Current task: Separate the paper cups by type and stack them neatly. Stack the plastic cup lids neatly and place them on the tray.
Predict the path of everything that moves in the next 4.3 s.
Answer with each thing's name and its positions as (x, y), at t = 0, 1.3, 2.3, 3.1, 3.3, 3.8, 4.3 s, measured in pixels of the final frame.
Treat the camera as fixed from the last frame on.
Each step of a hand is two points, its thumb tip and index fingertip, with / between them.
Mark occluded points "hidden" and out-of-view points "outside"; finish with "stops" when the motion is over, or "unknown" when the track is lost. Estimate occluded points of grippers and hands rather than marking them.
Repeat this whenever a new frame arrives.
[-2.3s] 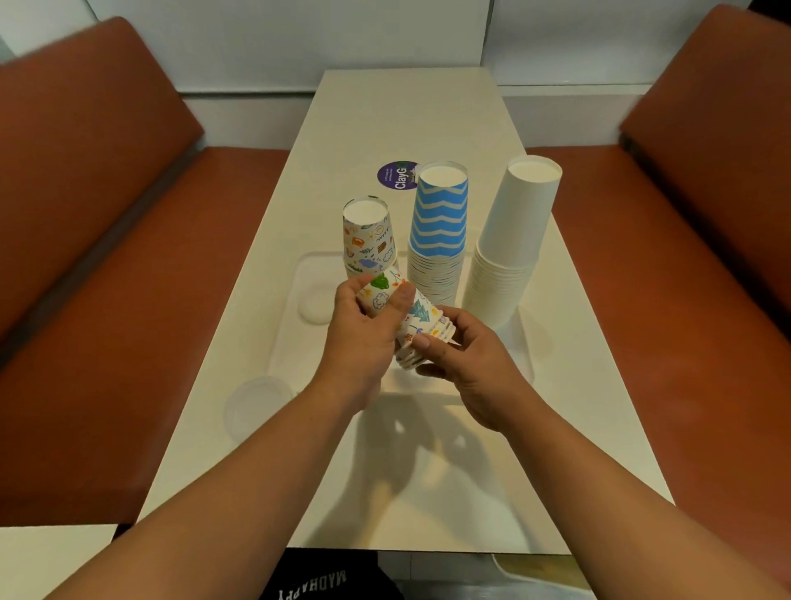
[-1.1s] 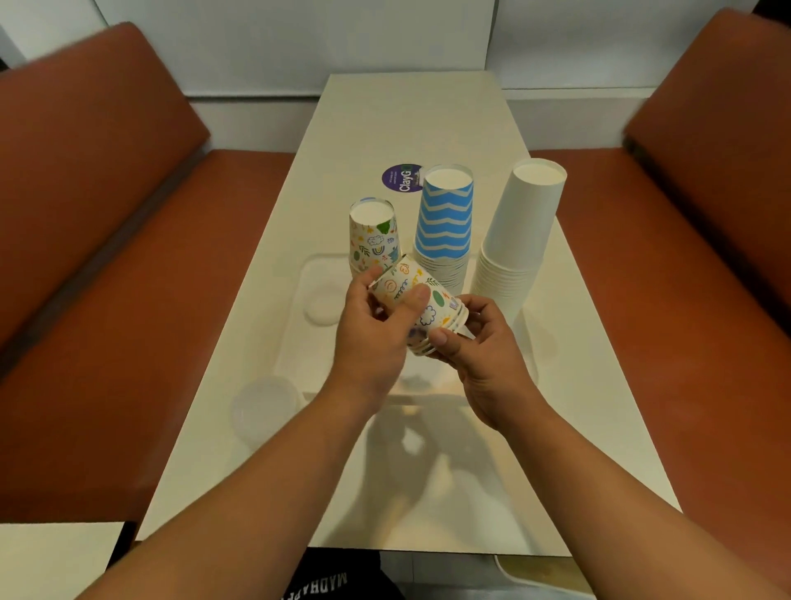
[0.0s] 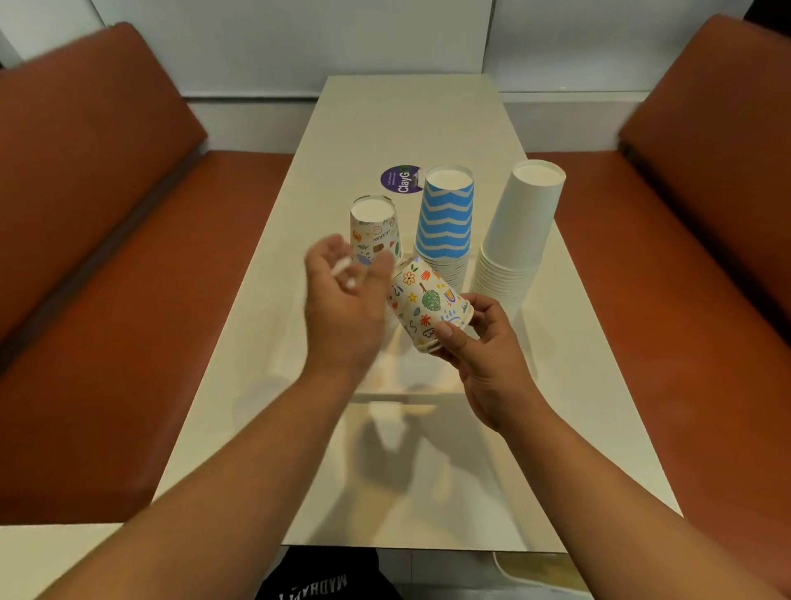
doodle-patterned paper cup: (433, 307) (430, 287) (377, 225) stops
stack of translucent plastic lids: (257, 403) (257, 403) (257, 403) (257, 403) (305, 428) (332, 417) (281, 421)
left hand: (385, 251)/(345, 237) (365, 213)/(323, 189) (391, 234)/(368, 202) (317, 409)/(286, 343) (336, 434)/(322, 368) (356, 422)/(345, 377) (323, 411)/(310, 359)
right hand: (436, 332)/(448, 301) (463, 306)/(441, 302) (419, 377)/(425, 341) (381, 398)/(379, 356) (358, 445)/(357, 388) (318, 455)/(358, 418) (290, 457)/(342, 387)

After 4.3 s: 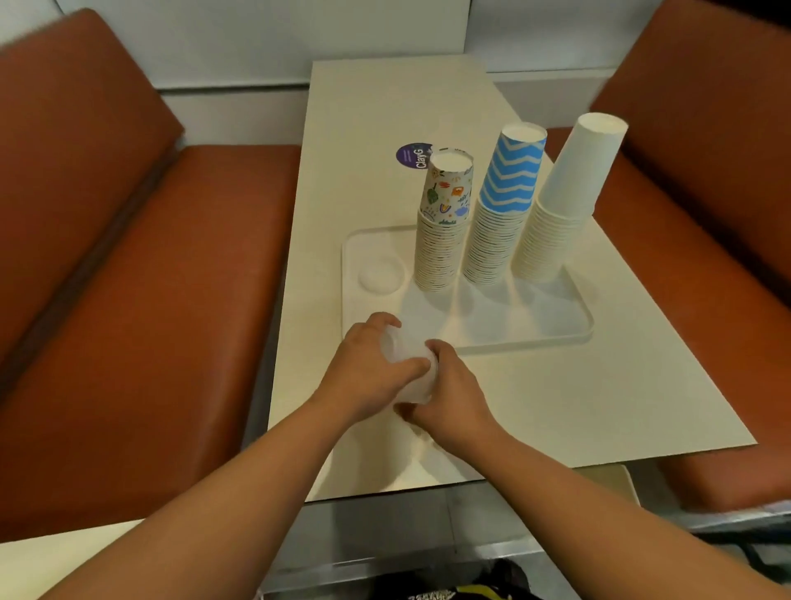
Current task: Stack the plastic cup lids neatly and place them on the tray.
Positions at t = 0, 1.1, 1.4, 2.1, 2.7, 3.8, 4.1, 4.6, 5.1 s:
stack of translucent plastic lids: (410, 365) (462, 302) (463, 305) (465, 301) (455, 297) (457, 303) (461, 302) (457, 300) (451, 304)
left hand: (429, 359)/(400, 317) (471, 302)/(449, 267) (419, 294)/(407, 257) (395, 292)/(401, 257) (473, 297)/(443, 268) (402, 265)/(389, 223) (397, 286)/(395, 245) (443, 273)/(414, 254) (461, 308)/(446, 277)
right hand: (394, 410)/(425, 343) (448, 339)/(454, 265) (446, 336)/(456, 270) (447, 329)/(463, 270) (434, 334)/(445, 262) (437, 333)/(451, 269) (442, 332)/(456, 269) (438, 332)/(453, 263) (432, 346)/(439, 278)

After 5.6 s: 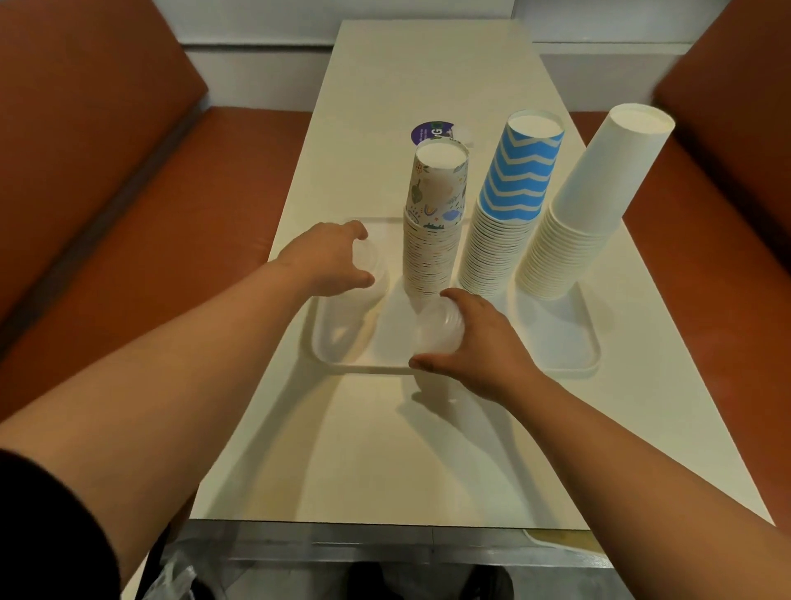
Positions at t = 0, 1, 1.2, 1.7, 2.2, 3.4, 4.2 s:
left hand: (373, 278)/(362, 230) (447, 332)/(427, 299) (440, 334)/(423, 301) (363, 272)/(352, 228) (379, 285)/(369, 249) (433, 322)/(421, 289) (381, 287)/(378, 231)
right hand: (410, 361)/(441, 286) (399, 370)/(434, 283) (397, 372)/(425, 301) (411, 369)/(440, 299) (415, 369)/(446, 299) (401, 368)/(428, 293) (418, 365)/(446, 291)

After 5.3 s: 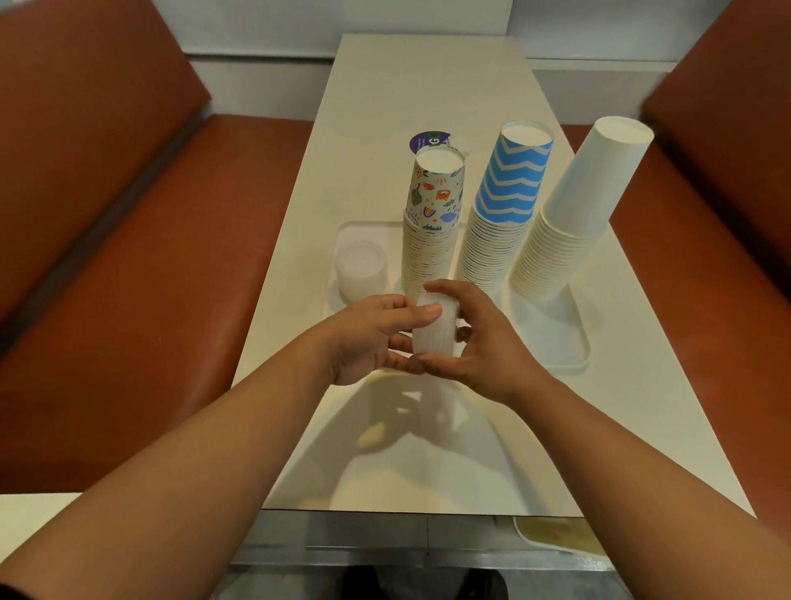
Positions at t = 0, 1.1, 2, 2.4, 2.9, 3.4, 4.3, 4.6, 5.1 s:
stack of translucent plastic lids: (436, 325) (454, 309) (446, 307) (441, 307) (460, 316) (458, 314) (462, 318) (465, 324) (458, 316)
left hand: (438, 313)/(436, 318) (377, 263)/(356, 231) (447, 290)/(433, 293) (434, 289)/(429, 294) (386, 279)/(369, 243) (420, 271)/(396, 258) (389, 261)/(372, 236) (383, 269)/(371, 245) (434, 274)/(414, 287)
right hand: (409, 364)/(424, 284) (423, 335)/(446, 280) (412, 339)/(439, 272) (409, 339)/(435, 270) (425, 344)/(449, 283) (421, 345)/(450, 277) (420, 346)/(442, 285) (423, 353)/(445, 290) (416, 345)/(438, 279)

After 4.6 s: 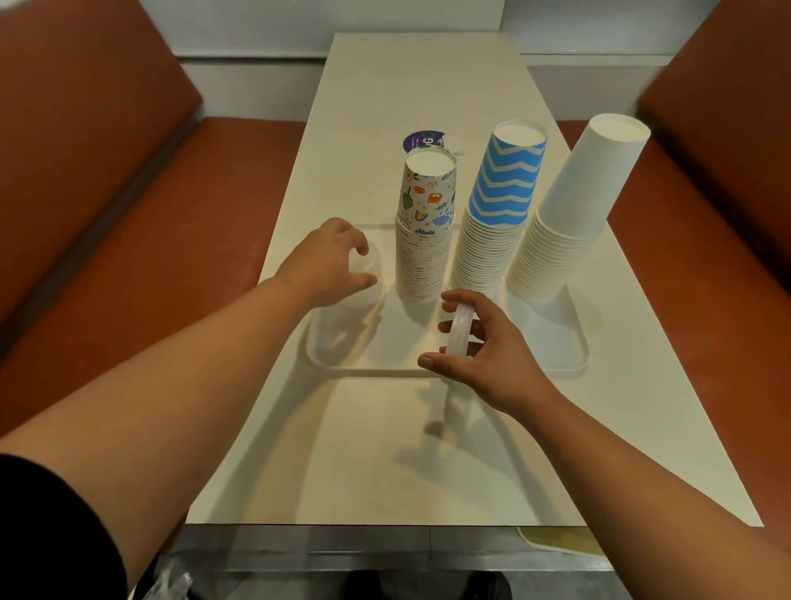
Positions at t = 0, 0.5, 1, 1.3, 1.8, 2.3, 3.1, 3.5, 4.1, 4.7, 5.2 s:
stack of translucent plastic lids: (460, 330) (453, 323) (441, 317) (457, 313) (460, 320) (442, 312) (434, 307) (433, 312) (430, 317) (424, 306) (351, 262)
left hand: (377, 274)/(364, 249) (427, 281)/(407, 293) (428, 306)/(427, 311) (386, 257)/(373, 242) (375, 271)/(360, 251) (453, 294)/(439, 318) (423, 302)/(409, 301) (373, 261)/(357, 229) (376, 268)/(367, 241) (420, 268)/(402, 283) (374, 271)/(364, 262)
right hand: (417, 361)/(439, 295) (409, 354)/(431, 284) (395, 356)/(418, 277) (414, 337)/(439, 279) (418, 343)/(440, 293) (400, 350)/(425, 280) (414, 342)/(430, 269) (409, 344)/(428, 277) (406, 348)/(426, 280) (398, 342)/(422, 269) (386, 363)/(407, 308)

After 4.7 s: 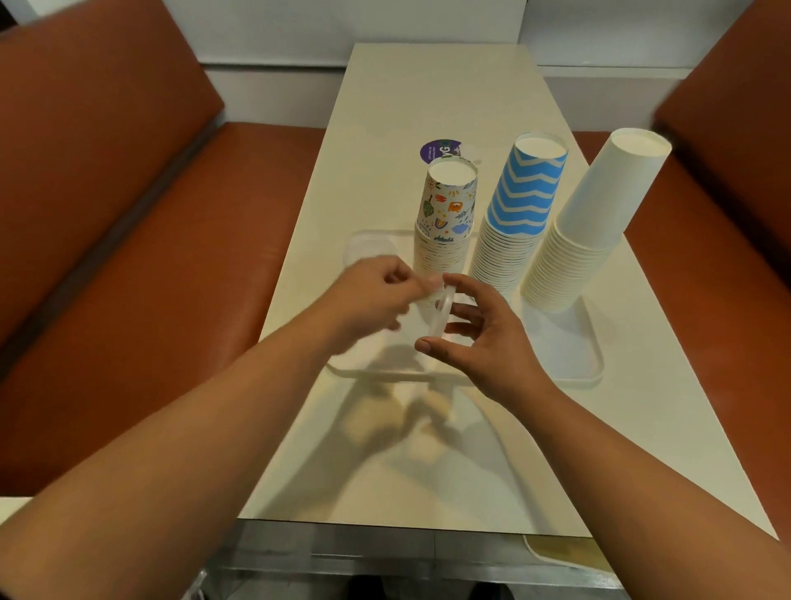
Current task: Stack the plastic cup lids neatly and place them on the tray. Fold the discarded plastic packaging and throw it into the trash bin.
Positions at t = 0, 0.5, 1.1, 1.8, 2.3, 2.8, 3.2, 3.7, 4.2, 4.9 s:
stack of translucent plastic lids: (441, 312) (370, 267) (381, 256) (384, 258) (371, 278) stops
clear plastic packaging sleeve: hidden hidden hidden hidden hidden outside outside outside outside (161, 405)
left hand: (440, 275)/(420, 288) (394, 276)/(384, 267) (389, 264)/(383, 246) (397, 259)/(382, 238) (364, 352)/(350, 339) outside outside outside outside (79, 505)/(65, 425)
right hand: (416, 346)/(441, 275) (402, 366)/(422, 313) (406, 389)/(421, 341) (409, 391)/(422, 345) (397, 419)/(392, 390) outside/(124, 576) outside outside outside (186, 423)/(182, 412)

